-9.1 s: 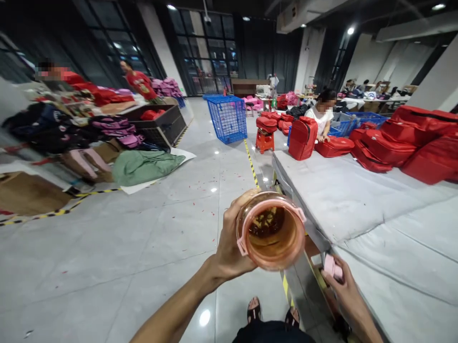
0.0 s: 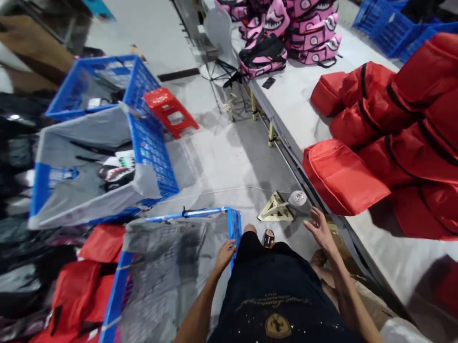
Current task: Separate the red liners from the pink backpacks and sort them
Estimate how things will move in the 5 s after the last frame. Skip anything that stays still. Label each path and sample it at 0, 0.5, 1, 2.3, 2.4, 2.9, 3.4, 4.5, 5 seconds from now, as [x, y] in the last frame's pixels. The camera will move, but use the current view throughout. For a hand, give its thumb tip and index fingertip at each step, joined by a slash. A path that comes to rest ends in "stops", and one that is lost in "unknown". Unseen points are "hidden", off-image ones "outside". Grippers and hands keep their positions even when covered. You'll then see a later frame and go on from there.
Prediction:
metal pole stand with triangular base: [282, 205] [280, 208] [270, 213] [269, 208] [270, 208] [276, 210] [276, 201] stops
pink backpack with red liner: [342, 177] [342, 177] [342, 177] hidden hidden [334, 163] [343, 140] [344, 145] [318, 139]
left hand: [235, 249]/[236, 245] [231, 181]/[233, 181] [248, 170]/[250, 172] unknown
right hand: [304, 223]/[310, 212] [288, 195]/[296, 200] [277, 208]/[280, 219] [276, 213]/[277, 229] [277, 211]/[277, 227] [274, 210]/[277, 226] [310, 170]/[314, 181] [363, 134]/[362, 147] [351, 123]/[368, 122]

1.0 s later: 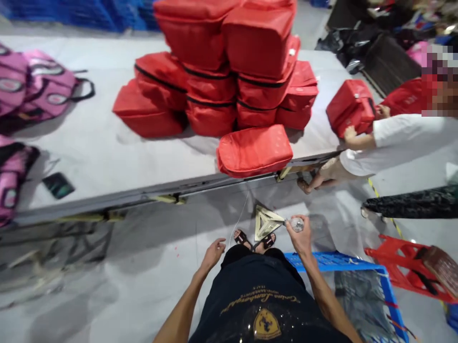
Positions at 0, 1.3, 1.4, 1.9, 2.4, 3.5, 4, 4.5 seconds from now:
pink backpack with red liner: [255, 151] hidden hidden [247, 151] [233, 136] [233, 136] [215, 154] [232, 155]
right hand: [288, 222]/[295, 219] [290, 222]/[302, 224] [288, 221]/[301, 224] [285, 223]/[297, 222] [257, 179]/[265, 177] [239, 121]/[250, 128] [224, 125]/[230, 112] [230, 157]/[234, 145]

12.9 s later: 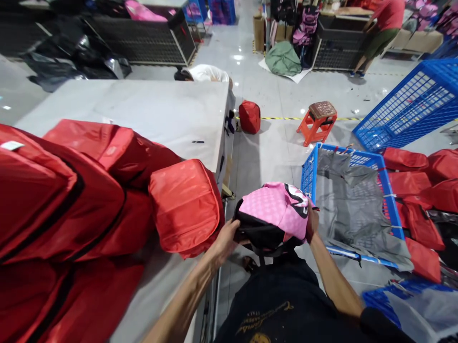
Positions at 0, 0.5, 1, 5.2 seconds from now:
pink backpack with red liner: [273, 218] [285, 220] [277, 229] [331, 275]
pink backpack with red liner: [186, 207] [186, 207] [186, 207] [177, 239]
left hand: [244, 224]/[246, 222] [263, 234]/[263, 226] [264, 240]/[264, 226] [188, 266]/[191, 280]

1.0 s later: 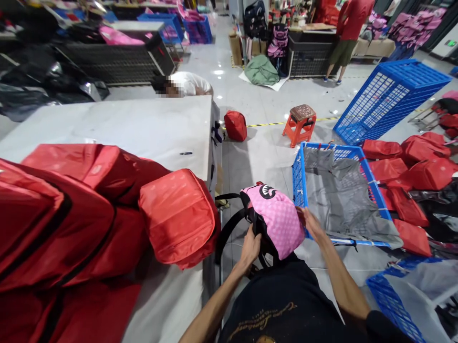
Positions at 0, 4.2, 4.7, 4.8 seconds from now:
pink backpack with red liner: [272, 222] [325, 255] hidden hidden
pink backpack with red liner: [179, 217] [174, 244] outside outside
left hand: [260, 234]/[259, 221] [188, 271]/[192, 284] outside outside
right hand: [299, 208]/[292, 209] [253, 243]/[256, 237] [189, 320]/[203, 316] outside/[195, 336]

